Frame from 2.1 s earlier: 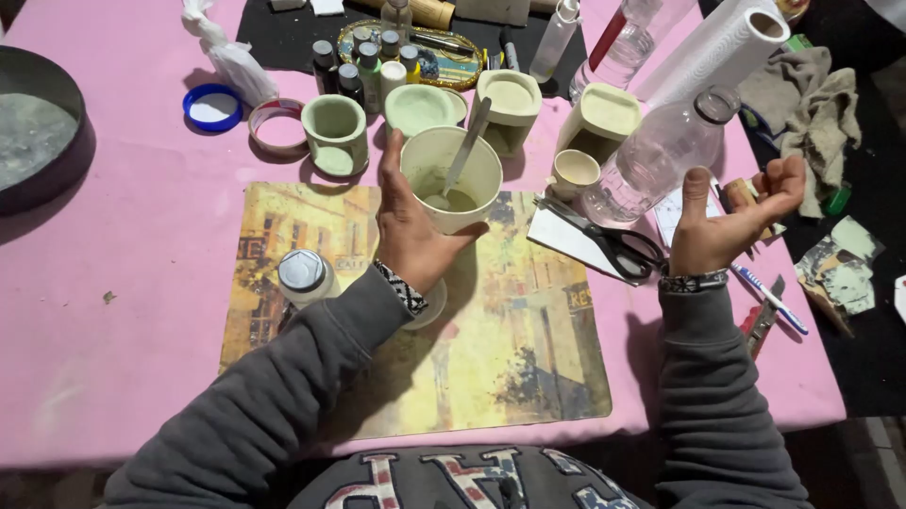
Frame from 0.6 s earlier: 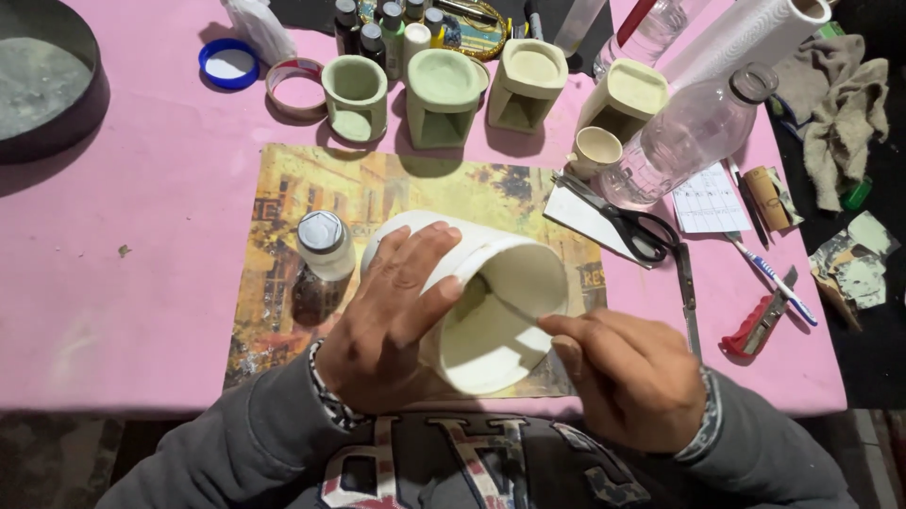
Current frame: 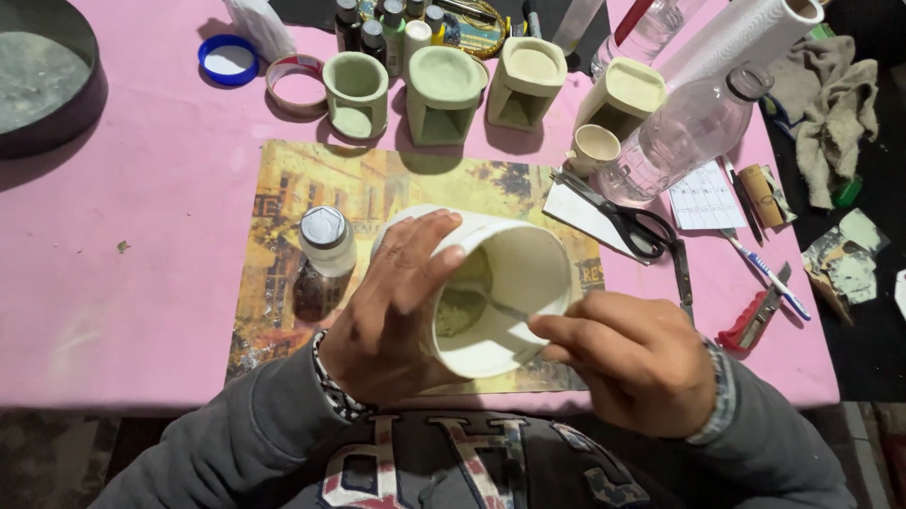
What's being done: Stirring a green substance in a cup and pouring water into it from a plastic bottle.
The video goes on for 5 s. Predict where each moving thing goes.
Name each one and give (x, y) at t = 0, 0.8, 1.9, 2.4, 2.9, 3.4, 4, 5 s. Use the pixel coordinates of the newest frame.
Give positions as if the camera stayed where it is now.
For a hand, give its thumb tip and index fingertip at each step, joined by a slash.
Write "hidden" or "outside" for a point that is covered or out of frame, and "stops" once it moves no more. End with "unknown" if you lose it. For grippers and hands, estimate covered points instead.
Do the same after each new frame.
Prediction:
white plastic mixing cup: (488, 294) (489, 282) (493, 291) (494, 284) (509, 287) stops
metal spoon: (512, 314) (509, 328) (554, 288) stops
large clear plastic water bottle: (682, 134) (682, 134) (682, 134) (689, 128) (736, 119) (707, 185) (695, 172) (697, 160)
left hand: (510, 348)/(453, 249) (505, 346)/(455, 246) (496, 344)/(437, 248) (500, 348)/(442, 238) (508, 370)/(459, 226) (513, 367)/(464, 222) (507, 359)/(456, 217) (509, 363)/(452, 219)
right hand: (552, 351)/(539, 321) (571, 343)/(556, 329) (707, 158)/(825, 139) (655, 133)/(748, 114) (671, 219)/(817, 137) (641, 279)/(707, 170) (616, 267)/(648, 180) (614, 258)/(634, 172)

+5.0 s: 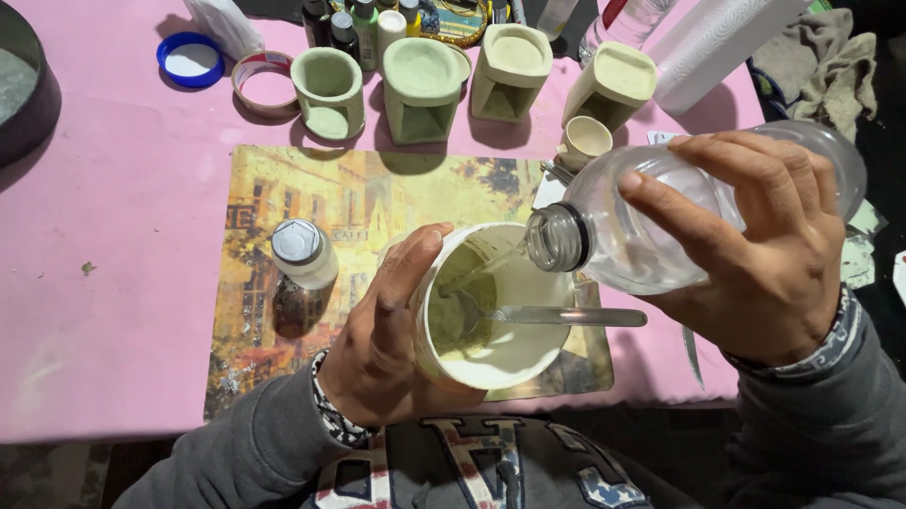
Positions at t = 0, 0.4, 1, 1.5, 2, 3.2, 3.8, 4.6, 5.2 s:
white plastic mixing cup: (491, 305) (491, 301) (495, 301) (483, 308) (421, 352) (251, 344) (271, 337) (429, 329) (442, 314)
metal spoon: (541, 315) (541, 315) (541, 315) (541, 315) (541, 315) (541, 315) (541, 315) (541, 315) (445, 323)
large clear plastic water bottle: (694, 209) (686, 209) (689, 211) (759, 132) (720, 118) (697, 120) stops
small clear cup with white contents: hidden hidden hidden hidden (408, 248) (407, 269) (414, 251) (451, 214) (451, 214)
left hand: (497, 384)/(426, 241) (491, 370)/(426, 237) (498, 382)/(427, 235) (494, 394)/(402, 246) (391, 360)/(360, 285) outside/(224, 464) (114, 298)/(252, 260) (441, 405)/(354, 283) (452, 380)/(389, 279)
right hand: (605, 267)/(624, 180) (596, 274)/(624, 178) (596, 270)/(631, 177) (699, 186)/(824, 67) (693, 136)/(791, 75) (435, 306)/(409, 199) (418, 293)/(412, 186) (537, 304)/(504, 226) (473, 359)/(460, 324)

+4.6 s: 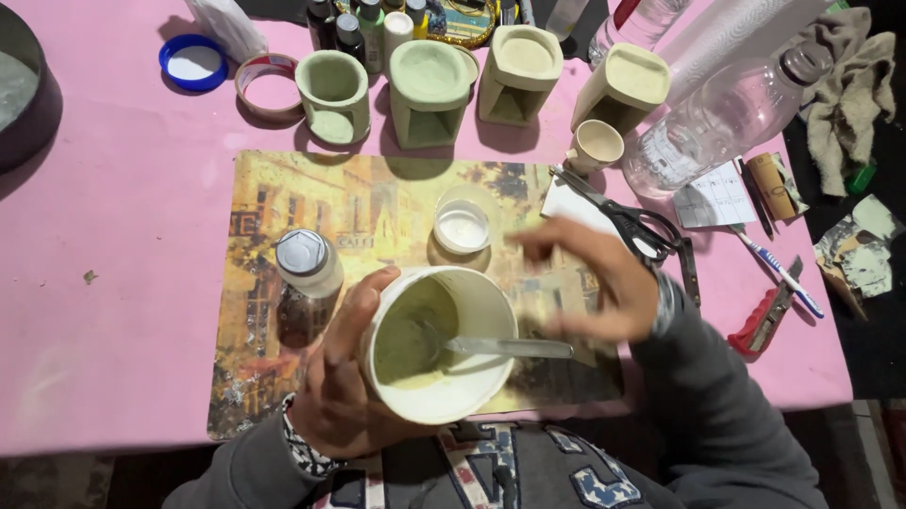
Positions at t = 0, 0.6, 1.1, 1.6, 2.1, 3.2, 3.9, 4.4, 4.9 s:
white plastic mixing cup: (440, 344) (453, 326) (456, 325) (452, 318) (449, 315) (451, 315) (451, 318) stops
metal spoon: (488, 346) (463, 342) (466, 341) (465, 342) (463, 334) (463, 337) (465, 336) (472, 327) (470, 316)
left hand: (452, 420)/(364, 298) (462, 392)/(400, 293) (462, 380)/(416, 279) (461, 381)/(409, 272) (455, 375)/(404, 269) (460, 374)/(406, 267) (455, 377)/(406, 271) (463, 379)/(413, 270) (461, 382)/(419, 276)
right hand: (549, 315)/(516, 235) (485, 373)/(471, 336) (503, 360)/(481, 340) (490, 351)/(477, 337) (490, 342)/(480, 336) (489, 336)/(475, 333) (494, 361)/(476, 341) (496, 333)/(487, 325) (497, 331)/(486, 317)

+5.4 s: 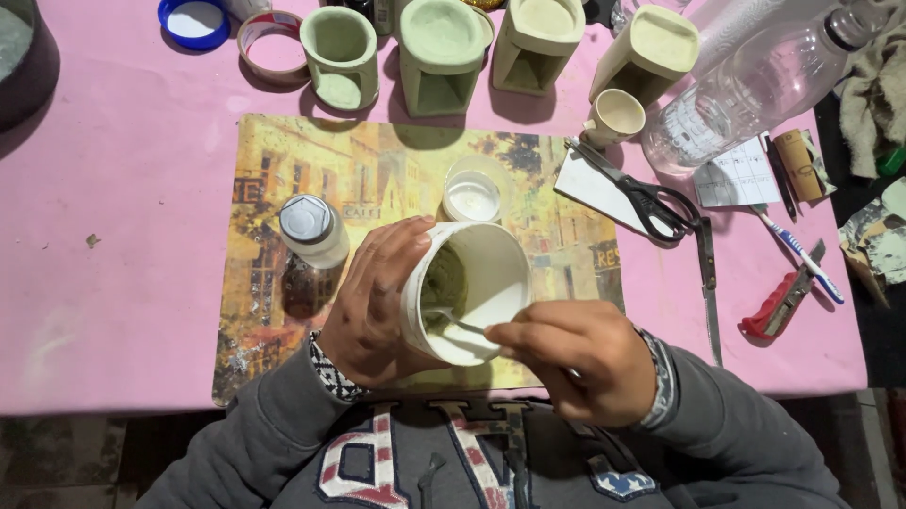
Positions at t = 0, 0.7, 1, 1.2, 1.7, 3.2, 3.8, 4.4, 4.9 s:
metal spoon: (470, 328) (484, 303) (476, 320) (488, 283) (482, 282) (473, 286) (479, 325) (465, 328) (464, 328)
right hand: (521, 345)/(493, 326) (514, 314)/(505, 302) (508, 324)/(498, 315) (522, 305)/(507, 288) (508, 307)/(497, 285) (509, 315)/(490, 295) (513, 324)/(499, 321) (515, 350)/(492, 332) (519, 349)/(489, 330)

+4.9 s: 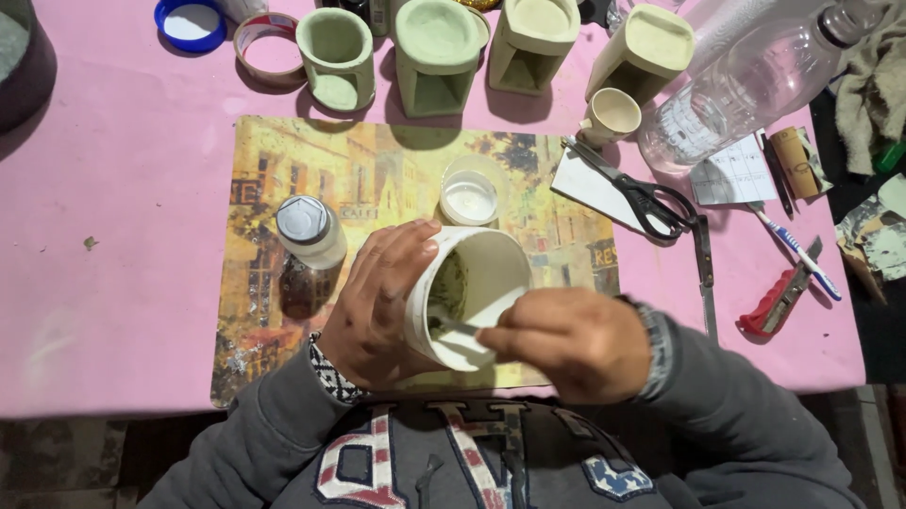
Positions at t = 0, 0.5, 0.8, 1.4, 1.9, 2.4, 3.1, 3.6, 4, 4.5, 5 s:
metal spoon: (462, 328) (494, 293) (503, 286) (485, 321) (483, 287) (490, 293) (484, 314) (489, 304) (479, 328) (501, 302) (508, 284)
left hand: (471, 349)/(431, 247) (476, 357)/(431, 237) (478, 355)/(436, 241) (474, 355)/(433, 246) (474, 351)/(436, 245) (480, 366)/(442, 257) (457, 308)/(410, 267) (465, 311)/(411, 266) (478, 333)/(428, 264) stops
right hand: (517, 348)/(486, 329) (522, 305)/(514, 292) (531, 280)/(512, 282) (520, 320)/(506, 316) (517, 304)/(504, 286) (523, 308)/(513, 295) (529, 340)/(510, 314) (537, 344)/(523, 320) (534, 364)/(502, 329) (542, 309)/(531, 297) (550, 314)/(534, 289)

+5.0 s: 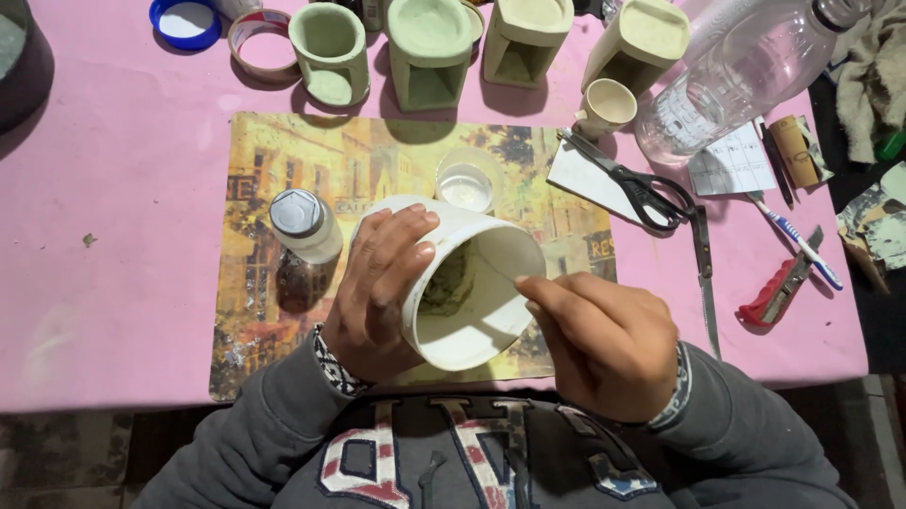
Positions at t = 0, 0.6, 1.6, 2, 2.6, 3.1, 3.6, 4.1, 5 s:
metal spoon: (498, 271) (487, 311) (501, 287) (498, 320) (504, 299) (521, 300) stops
large clear plastic water bottle: (746, 79) (746, 79) (746, 79) (746, 79) (746, 79) (746, 79) (746, 79) (750, 82) (673, 201)
left hand: (474, 319)/(422, 251) (480, 325)/(429, 252) (483, 327)/(444, 254) (487, 336)/(448, 255) (483, 337)/(437, 255) (475, 323)/(420, 248) (475, 321)/(409, 238) (476, 321)/(414, 239) (484, 353)/(429, 231)
right hand: (542, 302)/(525, 277) (538, 345)/(511, 313) (530, 314)/(520, 289) (544, 320)/(525, 307) (542, 329)/(529, 307) (746, 315)/(658, 250) (754, 124)/(879, 103) (717, 102)/(832, 69) (597, 268)/(663, 156)

